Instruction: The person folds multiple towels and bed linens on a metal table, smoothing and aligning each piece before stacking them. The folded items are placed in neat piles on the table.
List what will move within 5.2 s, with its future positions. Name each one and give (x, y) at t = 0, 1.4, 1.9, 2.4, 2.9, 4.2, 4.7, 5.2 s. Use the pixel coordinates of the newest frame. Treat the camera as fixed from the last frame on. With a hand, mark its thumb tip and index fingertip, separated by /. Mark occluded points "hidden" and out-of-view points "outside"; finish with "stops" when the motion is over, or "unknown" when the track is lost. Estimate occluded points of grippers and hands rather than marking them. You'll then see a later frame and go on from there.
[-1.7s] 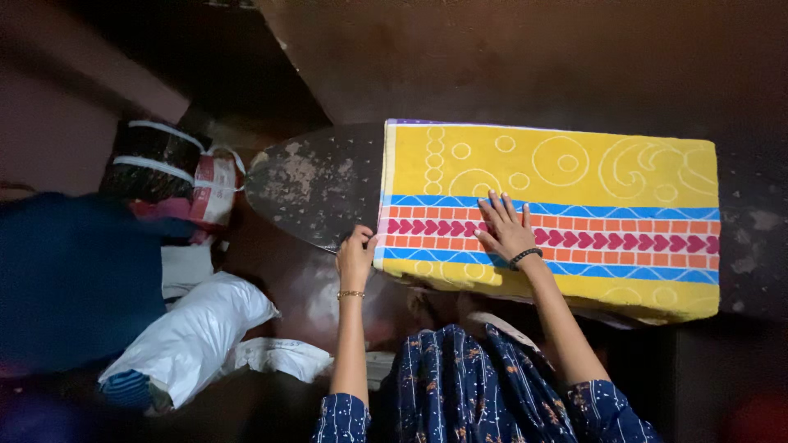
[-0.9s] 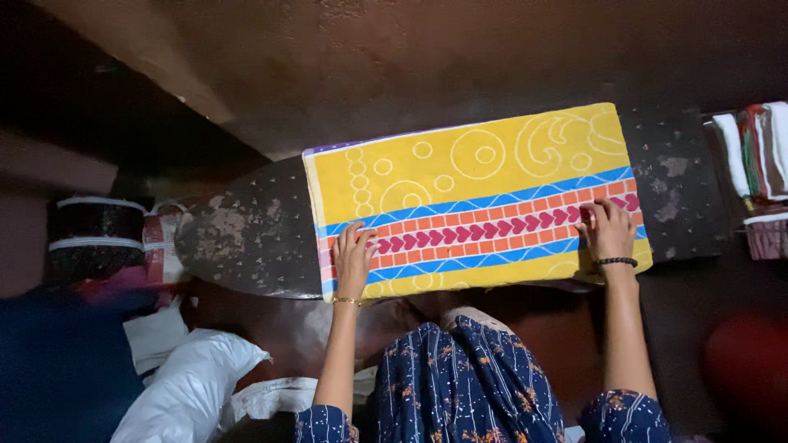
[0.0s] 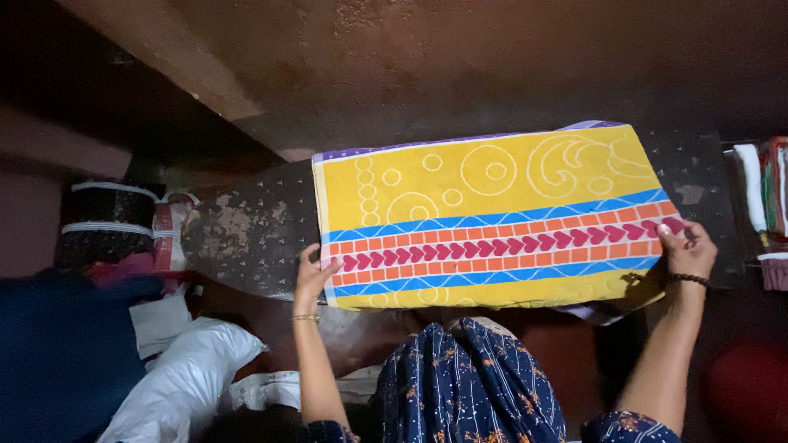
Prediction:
yellow patterned cloth with colorful stripes: (490, 224) (487, 148) (487, 232) (476, 203) (477, 199) (442, 206) (432, 207) (471, 197)
left hand: (336, 266)/(318, 253) (209, 147)/(201, 137) (302, 167)/(288, 149) (337, 242)/(302, 225) (391, 285)/(365, 231) (524, 236)/(528, 218) (477, 212)/(474, 199) (473, 243)/(470, 230)
right hand: (657, 225)/(671, 221) (755, 142)/(752, 136) (677, 140)/(689, 131) (606, 216)/(639, 202) (610, 236)/(625, 236) (540, 239)/(544, 220) (561, 217)/(565, 193) (634, 147)/(642, 134)

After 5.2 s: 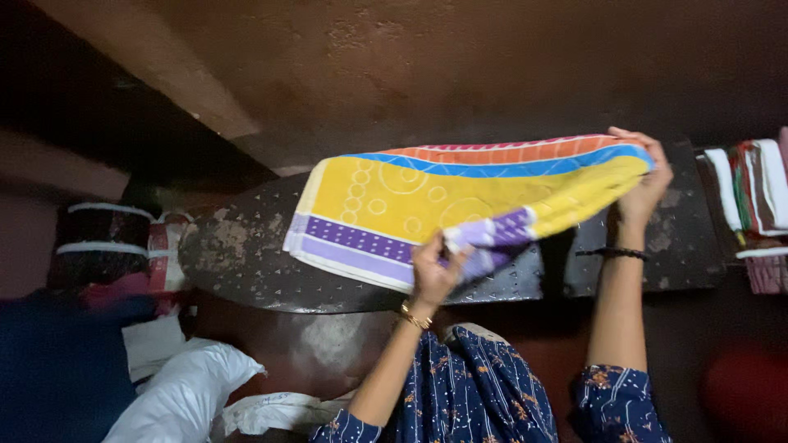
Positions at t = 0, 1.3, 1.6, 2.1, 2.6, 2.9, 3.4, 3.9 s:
yellow patterned cloth with colorful stripes: (465, 207) (515, 227) (497, 240) (494, 235) (484, 243) (479, 240) (479, 242) (476, 248)
left hand: (469, 249)/(465, 238) (574, 348)/(583, 315) (437, 247)/(398, 214) (357, 215)/(333, 208) (332, 252)/(326, 242) (350, 258)/(318, 215) (390, 255)/(385, 241) (384, 237)/(376, 225)
right hand: (617, 153)/(623, 140) (702, 155)/(676, 152) (688, 228)/(670, 230) (622, 256)/(634, 253) (634, 239)/(635, 234) (601, 236)/(645, 197) (533, 251)/(536, 234) (536, 238)/(542, 228)

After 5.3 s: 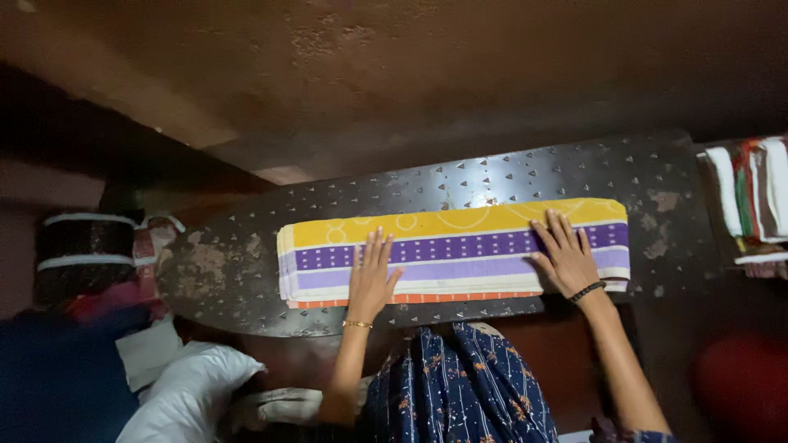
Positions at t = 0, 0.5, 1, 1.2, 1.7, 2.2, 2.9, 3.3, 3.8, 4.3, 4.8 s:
yellow patterned cloth with colorful stripes: (456, 253) (462, 251) (461, 247) (455, 249) (501, 240) (517, 244) (498, 239) (493, 238) (506, 237) (500, 240) (497, 239)
left hand: (405, 266)/(388, 230) (313, 263)/(274, 256) (306, 261)/(292, 259) (316, 255)/(298, 248) (472, 260)/(455, 236) (514, 269)/(499, 249) (592, 240)/(574, 218) (532, 254)/(525, 216) (500, 252)/(495, 215) (462, 244)/(445, 207) (452, 297)/(440, 245)
right hand: (532, 256)/(537, 221) (578, 235)/(604, 220) (414, 231)/(392, 214) (416, 232)/(392, 216) (464, 242)/(454, 232) (492, 265)/(479, 252) (528, 260)/(504, 245) (570, 254)/(538, 242) (585, 236)/(597, 228) (522, 234)/(539, 207) (548, 219)/(600, 190)

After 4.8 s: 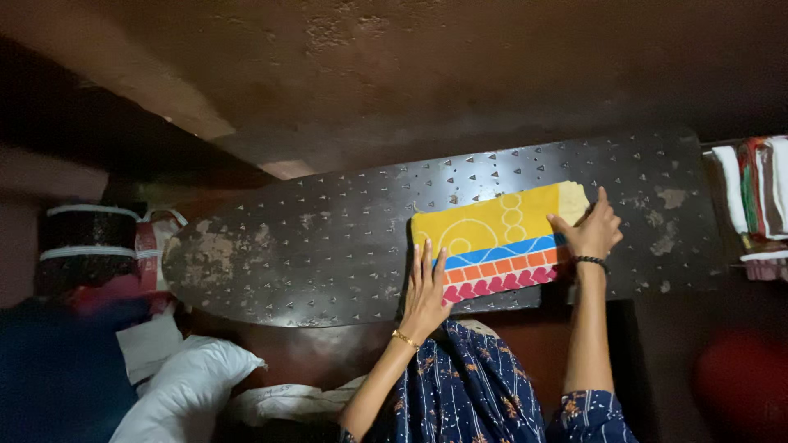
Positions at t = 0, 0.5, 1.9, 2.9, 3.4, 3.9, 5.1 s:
yellow patterned cloth with colorful stripes: (496, 240) (493, 244) (401, 248) (431, 250) (437, 248) (442, 246) (472, 242)
left hand: (452, 298)/(441, 245) (477, 299)/(474, 246) (246, 251)/(279, 217) (360, 228)/(333, 205) (366, 229)/(349, 203) (343, 254)/(317, 245) (474, 262)/(446, 228)
right hand: (548, 220)/(600, 192) (540, 227)/(553, 173) (349, 224)/(339, 196) (367, 229)/(346, 221) (386, 257)/(395, 221) (373, 257)/(382, 225) (448, 253)/(430, 235)

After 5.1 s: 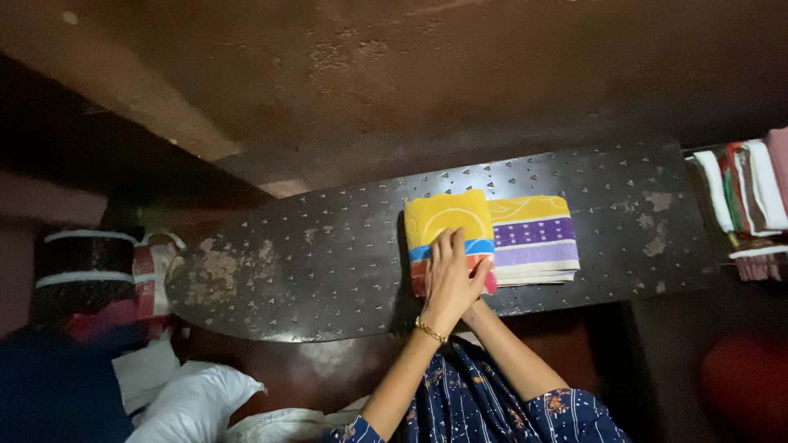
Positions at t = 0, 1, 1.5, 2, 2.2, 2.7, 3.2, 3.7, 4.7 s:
yellow patterned cloth with colorful stripes: (486, 241) (497, 242) (502, 240) (487, 247) (477, 250) (452, 252) (411, 261) (407, 260) (444, 247)
left hand: (490, 260)/(461, 228) (497, 264)/(494, 226) (528, 241)/(492, 240) (431, 247)/(430, 245) (416, 276)/(413, 266) (390, 295)/(391, 266) (440, 275)/(437, 263) (348, 296)/(322, 285) (479, 248)/(448, 199)
right hand: (459, 255)/(440, 238) (453, 253)/(437, 242) (475, 254)/(473, 247) (547, 250)/(599, 219) (547, 240)/(568, 224) (544, 228)/(559, 202) (420, 265)/(416, 243) (436, 254)/(423, 229) (437, 271)/(433, 248)

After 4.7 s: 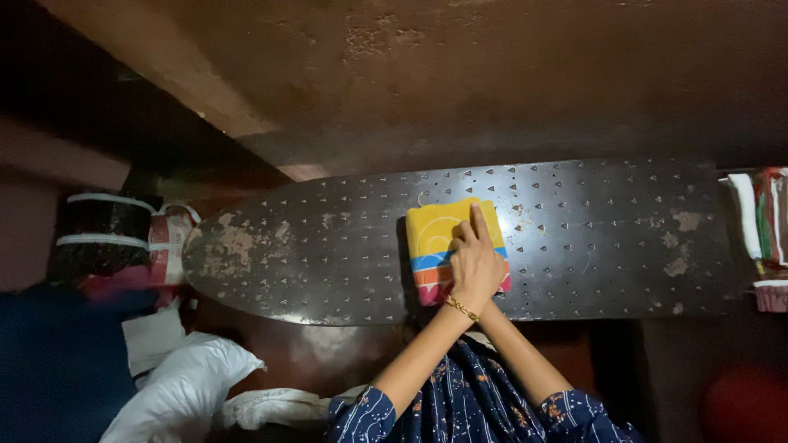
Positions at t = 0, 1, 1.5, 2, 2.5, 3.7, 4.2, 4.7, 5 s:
yellow patterned cloth with colorful stripes: (457, 251) (483, 256) (481, 254) (476, 252) (462, 246) (641, 362) (767, 429) outside (785, 357)
left hand: (493, 256)/(468, 204) (503, 312)/(518, 268) (499, 299)/(516, 271) (449, 293)/(448, 267) (464, 276)/(447, 259) (629, 357)/(624, 325) (781, 422)/(754, 390) outside (780, 332)/(767, 334)
right hand: (446, 274)/(444, 251) (534, 256)/(539, 242) (495, 215)/(487, 202) (508, 210)/(503, 206) (508, 242)/(519, 251) (658, 407)/(652, 390) outside outside (787, 385)/(776, 381)

